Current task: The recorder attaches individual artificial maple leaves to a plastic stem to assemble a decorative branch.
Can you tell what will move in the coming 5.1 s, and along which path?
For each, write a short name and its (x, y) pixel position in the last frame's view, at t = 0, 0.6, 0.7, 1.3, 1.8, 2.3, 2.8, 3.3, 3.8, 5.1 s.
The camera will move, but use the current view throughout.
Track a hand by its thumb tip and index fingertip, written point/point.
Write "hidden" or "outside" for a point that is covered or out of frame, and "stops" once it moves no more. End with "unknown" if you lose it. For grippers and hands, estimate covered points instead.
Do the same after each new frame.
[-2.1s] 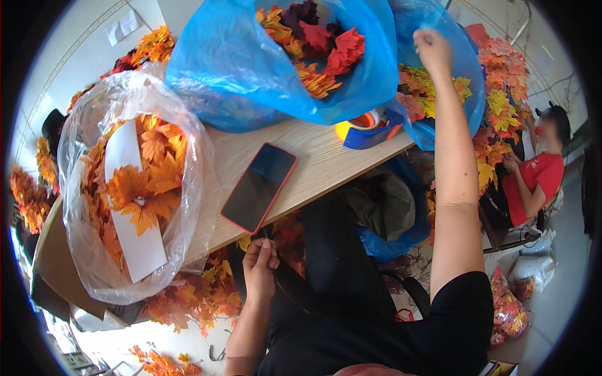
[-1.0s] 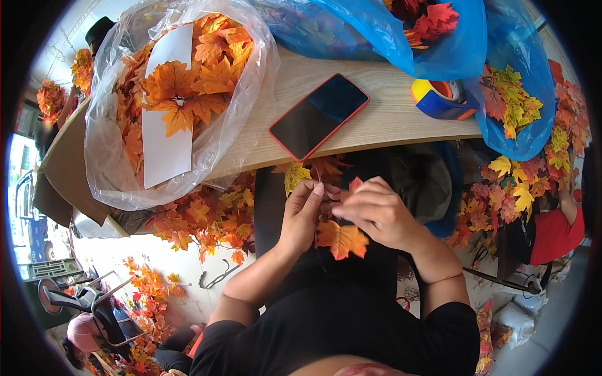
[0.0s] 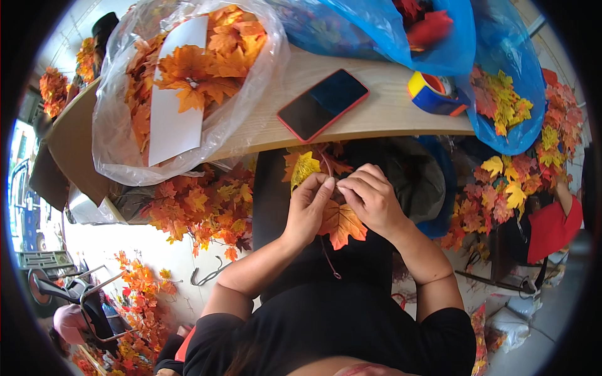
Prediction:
plastic branch with maple leaves: (325, 167) (341, 167) (341, 166) (332, 163) (340, 165) (328, 161) (337, 171) stops
orange-red maple leaf sprig: (342, 223) (366, 197) (361, 196) (364, 182) (348, 178) (343, 163) (368, 164) (361, 171) (361, 171) (363, 156)
pink-orange maple leaf sprig: hidden hidden hidden hidden (206, 117) (217, 84) (343, 219) (339, 219) (338, 219) (345, 201)
cluster of orange maple leaves: (196, 77) (196, 77) (196, 77) (192, 41) stops
left hand: (330, 181)/(337, 186) (344, 181)/(349, 180) (346, 181)/(349, 181) (347, 182)/(348, 177) (342, 180)/(345, 175) (334, 175)/(337, 171) (339, 182)/(344, 184) (334, 179)/(340, 183) (334, 181)/(340, 185) (334, 185)/(346, 190)
right hand: (345, 188)/(345, 183) (247, 117)/(242, 116) (227, 106)/(220, 104) (216, 75)/(218, 63) (256, 112)/(251, 102) (235, 57)/(237, 52) (348, 196)/(346, 191) (351, 191)/(350, 186) (347, 190)/(347, 187) (355, 178)/(352, 169)

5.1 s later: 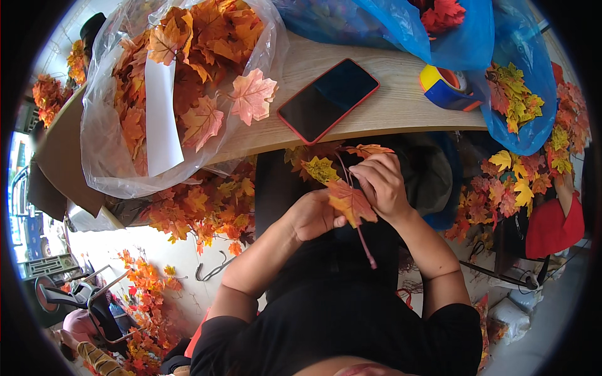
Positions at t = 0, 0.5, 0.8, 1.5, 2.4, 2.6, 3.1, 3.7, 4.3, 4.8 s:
plastic branch with maple leaves: (344, 171) (330, 174) (332, 170) (317, 162) (339, 169) (342, 171) (338, 173) (338, 174) (341, 176) (325, 167)
pink-orange maple leaf sprig: (351, 201) (336, 171) (352, 168) (343, 167) (362, 176) (363, 175) (362, 177) (363, 178) hidden hidden
bright orange maple leaf sprig: hidden hidden hidden hidden (421, 237) (359, 231) (354, 233) (353, 231) (369, 225) (309, 172)
left hand: (338, 184)/(351, 188) (332, 179)/(341, 182) (330, 174)/(339, 177) (316, 169)/(325, 172) (341, 182)/(345, 187) (343, 185)/(347, 189) (343, 186)/(348, 191) (346, 188)/(350, 195) (347, 186)/(353, 191) (318, 173)/(322, 171)
right hand: (360, 176)/(358, 167) (362, 169)/(356, 155) (238, 77)/(242, 71) (349, 17)/(349, 9) (417, 183)/(417, 179) (372, 197)/(369, 192) (373, 206)/(367, 197) (371, 204)/(365, 197) (371, 197)/(365, 185) (351, 199)/(355, 186)

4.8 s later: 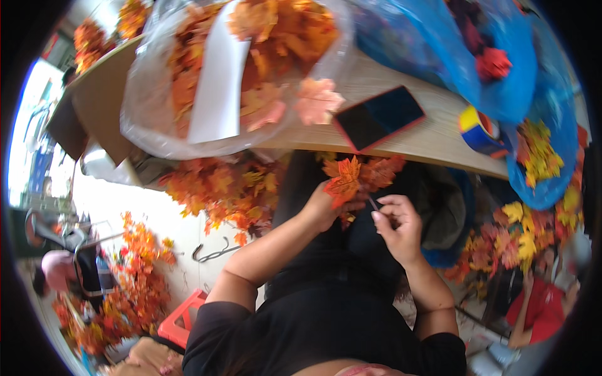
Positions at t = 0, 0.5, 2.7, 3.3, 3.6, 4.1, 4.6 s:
plastic branch with maple leaves: (359, 179) (269, 178) hidden hidden hidden hidden hidden
bright orange maple leaf sprig: (343, 180) (280, 197) hidden hidden hidden hidden hidden
tangled bunch of plastic stems: hidden hidden (403, 274) (403, 274) (399, 278) (440, 296) (456, 298)
left hand: (352, 183)/(355, 182) (234, 180)/(240, 174) (334, 169)/(337, 159) (321, 164)/(322, 155) (289, 158)/(288, 149) (295, 149)/(293, 139) (376, 144)/(368, 137)
right hand: (377, 214)/(383, 202) (311, 235)/(310, 216) (402, 289)/(403, 288) (406, 283)/(411, 279) (392, 277)/(393, 274) (446, 300)/(443, 304) (456, 323)/(453, 328)

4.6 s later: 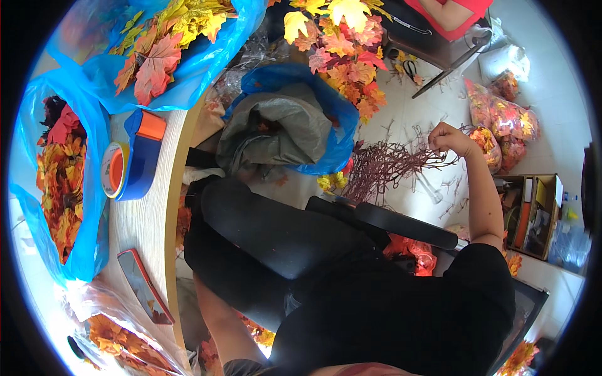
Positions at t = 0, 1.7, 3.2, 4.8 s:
tangled bunch of plastic stems: (388, 165) (388, 182) (306, 228) (309, 156)
left hand: (194, 209)/(191, 210) (355, 188)/(364, 181) (234, 281)/(245, 274) (252, 184)/(254, 176)
right hand: (433, 145)/(439, 151) (381, 136)/(379, 141) (374, 90)/(383, 98) (528, 90)/(523, 91)

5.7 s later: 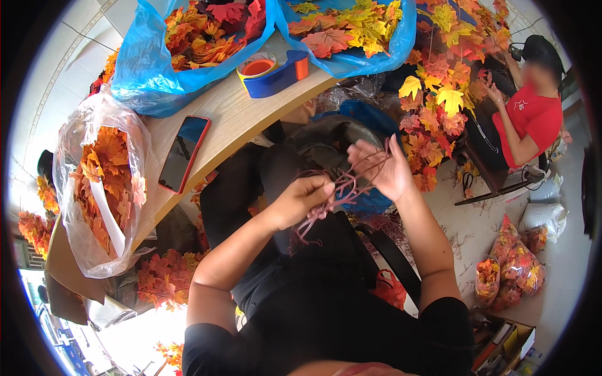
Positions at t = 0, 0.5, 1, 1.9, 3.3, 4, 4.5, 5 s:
tangled bunch of plastic stems: (340, 188) (311, 217) (380, 230) (386, 231) (386, 231) (386, 231) hidden hidden
bare reddish plastic stem: hidden hidden hidden (295, 234) hidden (279, 189) (251, 242) (259, 250)
left hand: (329, 184)/(329, 201) (302, 161)/(306, 173) (290, 229)/(279, 248) (262, 246)/(261, 215) (352, 165)/(338, 139) (218, 223)/(233, 239) (191, 266)/(201, 270) (147, 286)/(142, 287)
right hand: (391, 136)/(366, 141) (422, 120)/(393, 128) (462, 163)/(463, 175) (514, 173)/(505, 173) (512, 214)/(495, 210) (346, 155)/(365, 161) (319, 199)/(320, 194) (306, 204)/(311, 201)

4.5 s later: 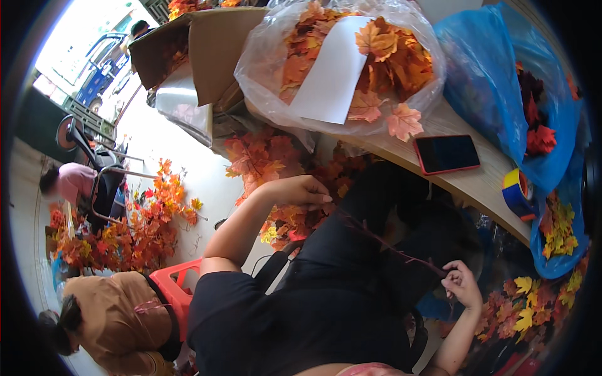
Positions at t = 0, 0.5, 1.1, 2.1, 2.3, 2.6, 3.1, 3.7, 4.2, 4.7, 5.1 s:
bare reddish plastic stem: (390, 247) (371, 248) (377, 248) (376, 249) (374, 249) (374, 248) (375, 250) (382, 251) (401, 249) (394, 267) (379, 221)
left hand: (332, 199)/(328, 208) (241, 138)/(236, 134) (229, 150)/(228, 147) (242, 146)/(243, 143) (240, 148)/(242, 145) (236, 149)/(237, 147) (231, 147)/(233, 145) (237, 149)/(239, 145) (323, 212)/(330, 204) (345, 208)/(342, 216) (340, 176)/(343, 184)
right hand: (446, 279)/(448, 277) (437, 271)/(439, 273) (448, 271)/(449, 273) (449, 269)/(450, 272) (449, 268)/(450, 271) (449, 269)/(450, 272) (449, 266)/(450, 270) (456, 269)/(455, 272) (467, 263)/(462, 269) (462, 282)/(468, 276) (385, 236)/(377, 247)

